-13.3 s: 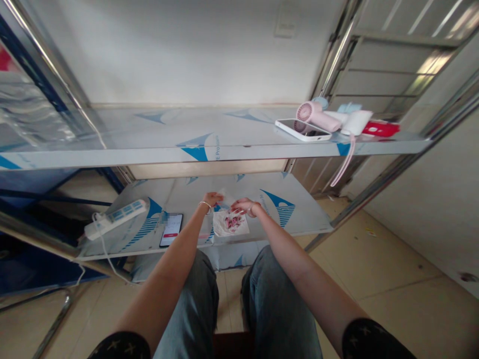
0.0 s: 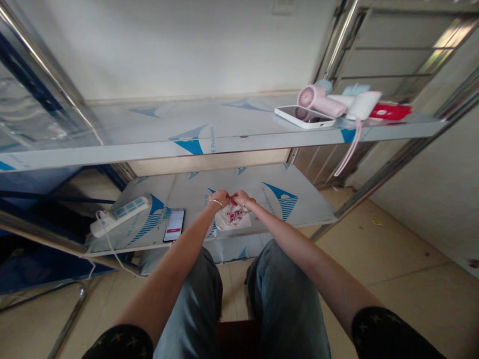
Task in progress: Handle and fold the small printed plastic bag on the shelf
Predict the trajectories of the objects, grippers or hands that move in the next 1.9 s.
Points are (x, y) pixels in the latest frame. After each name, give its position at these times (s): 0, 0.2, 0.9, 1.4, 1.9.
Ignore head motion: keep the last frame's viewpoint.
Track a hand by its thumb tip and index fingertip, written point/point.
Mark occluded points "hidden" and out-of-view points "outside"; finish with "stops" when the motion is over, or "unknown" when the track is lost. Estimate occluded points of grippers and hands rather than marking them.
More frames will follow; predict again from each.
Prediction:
right hand: (233, 199)/(235, 204) (230, 200)/(233, 205) (229, 199)/(231, 205) (228, 200)/(231, 204) (229, 209)/(227, 190)

